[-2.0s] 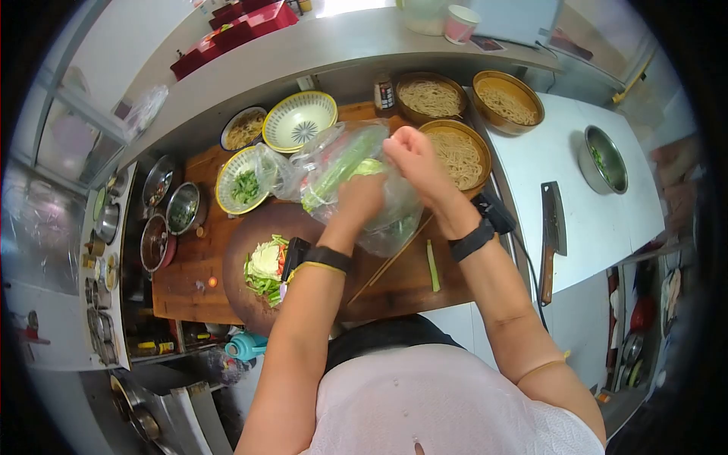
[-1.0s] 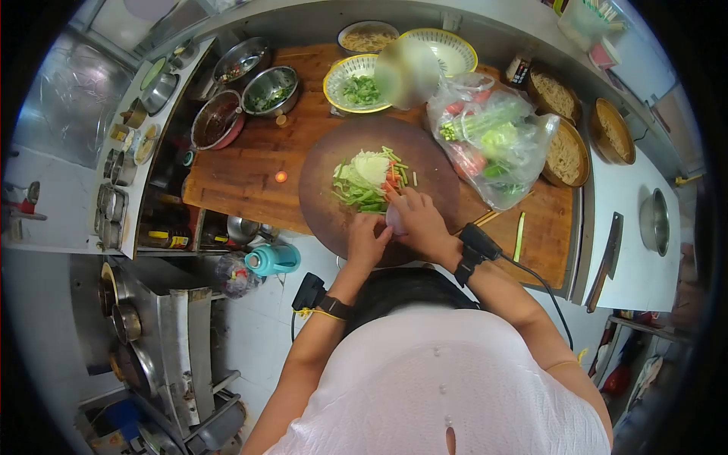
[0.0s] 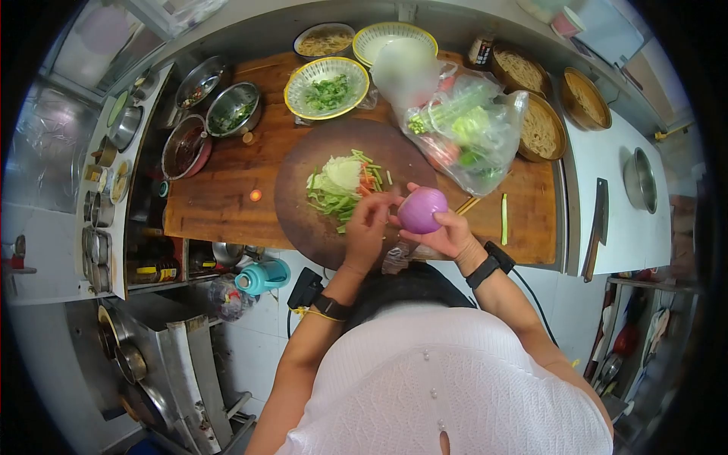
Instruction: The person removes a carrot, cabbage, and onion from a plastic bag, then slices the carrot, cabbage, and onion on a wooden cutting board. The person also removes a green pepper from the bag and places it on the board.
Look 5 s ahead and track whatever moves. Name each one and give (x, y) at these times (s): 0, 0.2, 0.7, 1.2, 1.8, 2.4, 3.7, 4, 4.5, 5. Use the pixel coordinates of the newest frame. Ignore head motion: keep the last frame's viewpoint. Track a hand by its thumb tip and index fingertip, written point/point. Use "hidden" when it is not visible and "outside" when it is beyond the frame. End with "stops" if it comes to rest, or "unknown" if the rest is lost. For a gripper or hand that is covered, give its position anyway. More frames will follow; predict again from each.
red onion: (422, 210) (430, 214) (429, 221) (432, 223) (426, 225) (427, 225) (419, 210) stops
piece of onion skin: hidden (369, 206) hidden hidden hidden hidden hidden (220, 331) (217, 318) hidden
left hand: (387, 211)/(385, 200) (368, 207)/(367, 196) (423, 224)/(417, 208) (422, 219)/(419, 211) (420, 221)/(414, 213) (402, 215)/(402, 213) (248, 340)/(259, 340) (214, 329)/(220, 328) (180, 330)/(194, 326) (284, 318)/(280, 309)
right hand: (438, 213)/(411, 187) (447, 217)/(415, 190) (421, 242)/(405, 201) (425, 245)/(408, 203) (428, 245)/(405, 208) (430, 248)/(408, 208) (453, 207)/(456, 190) (454, 240)/(457, 229) (418, 273)/(423, 264) (456, 294)/(460, 287)

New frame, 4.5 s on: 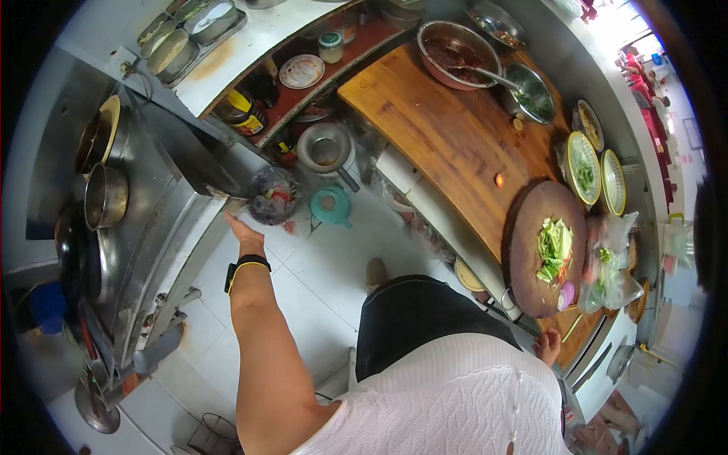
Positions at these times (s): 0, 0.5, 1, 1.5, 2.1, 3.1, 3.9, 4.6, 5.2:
red onion: (566, 296) (566, 296) (566, 296) (563, 304) (512, 283) (545, 272) stops
cleaver with wooden handle: (594, 364) (594, 364) (596, 364) (610, 362) (563, 293) (569, 283) (564, 283) (561, 286) (558, 288)
left hand: (227, 210)/(241, 212) (383, 285)/(380, 272) (561, 310)/(578, 304) (553, 312)/(570, 303) (519, 292)/(520, 267) (541, 274)/(550, 267) stops
right hand: (544, 334)/(548, 330) (537, 357)/(539, 353) (574, 376)/(584, 372) (586, 377)/(601, 372) (560, 318)/(566, 302) (567, 313)/(571, 307) (564, 315)/(567, 311) unknown

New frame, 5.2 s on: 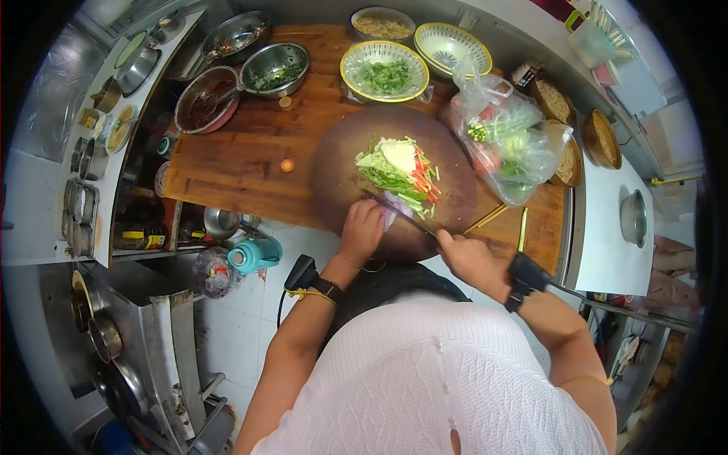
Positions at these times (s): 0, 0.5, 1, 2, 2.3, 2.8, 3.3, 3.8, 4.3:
cleaver with wooden handle: (406, 218) (400, 215) (400, 215) (403, 219) (393, 217) (412, 205) (405, 201) (401, 202) (391, 198)
right hand: (446, 251)/(449, 244) (438, 250)/(444, 243) (439, 247)/(442, 239) (443, 246)/(449, 237) (432, 244)/(438, 235) (454, 237)/(458, 227) (445, 226)/(448, 218) (443, 230)/(445, 222) (437, 227)/(434, 220)

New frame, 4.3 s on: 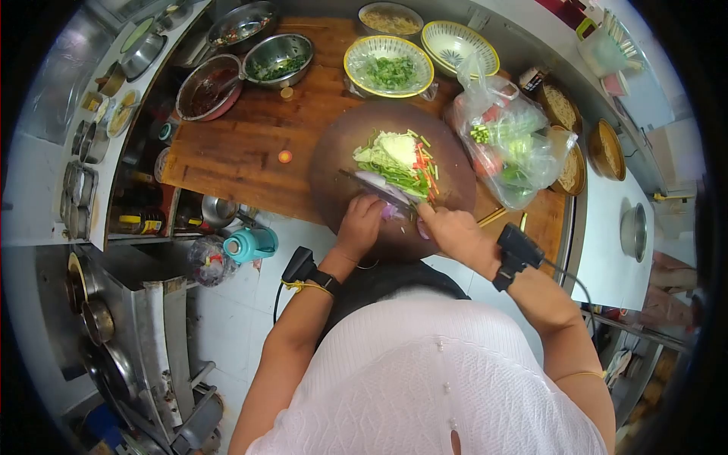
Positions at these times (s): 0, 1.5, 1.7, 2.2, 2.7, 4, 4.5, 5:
cleaver with wooden handle: (387, 195) (374, 198) (374, 200) (369, 199) (372, 200) (408, 245) (471, 184) (557, 261)
left hand: (380, 213)/(383, 204) (376, 219)/(378, 212) (376, 218)/(377, 212) (376, 219)/(377, 213) (376, 219)/(375, 214) (433, 206)/(446, 170) (426, 180)/(428, 174) (351, 223)/(348, 228)
right hand: (432, 226)/(430, 219) (417, 226)/(421, 217) (419, 229)/(421, 221) (408, 228)/(415, 219) (413, 229)/(418, 218) (458, 260)/(455, 255) (476, 239)/(480, 222) (531, 286)/(549, 270)

